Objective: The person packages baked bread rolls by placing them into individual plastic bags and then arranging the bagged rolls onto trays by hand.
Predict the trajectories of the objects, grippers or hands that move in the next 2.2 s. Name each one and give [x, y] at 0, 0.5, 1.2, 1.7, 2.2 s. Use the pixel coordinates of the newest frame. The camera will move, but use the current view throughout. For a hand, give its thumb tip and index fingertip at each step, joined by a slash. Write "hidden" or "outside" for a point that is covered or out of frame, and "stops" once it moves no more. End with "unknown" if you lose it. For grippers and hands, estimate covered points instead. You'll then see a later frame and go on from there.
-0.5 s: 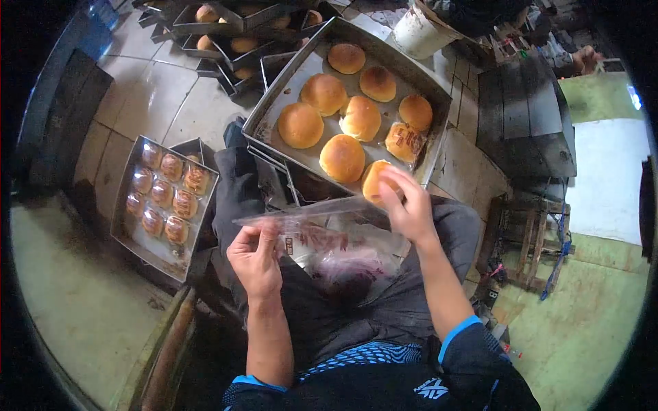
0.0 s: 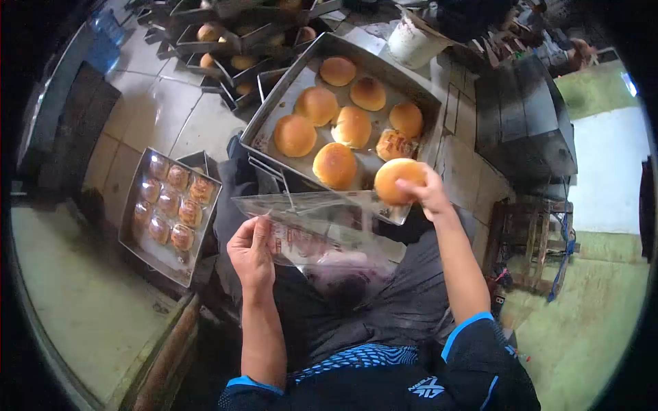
golden round bread roll: [399, 182] [461, 233] [426, 283] [406, 304] [371, 286]
clear plastic bag with red print: [324, 234] [291, 299] [337, 270] [319, 274] [328, 232]
left hand: [260, 219]/[268, 218] [251, 260]/[262, 249] [311, 260]/[313, 258] [288, 256]/[284, 245] [324, 297]/[331, 228]
right hand: [400, 180]/[403, 166] [479, 259]/[462, 220] [458, 280]/[434, 255] [436, 311]/[412, 280] [388, 327]/[394, 311]

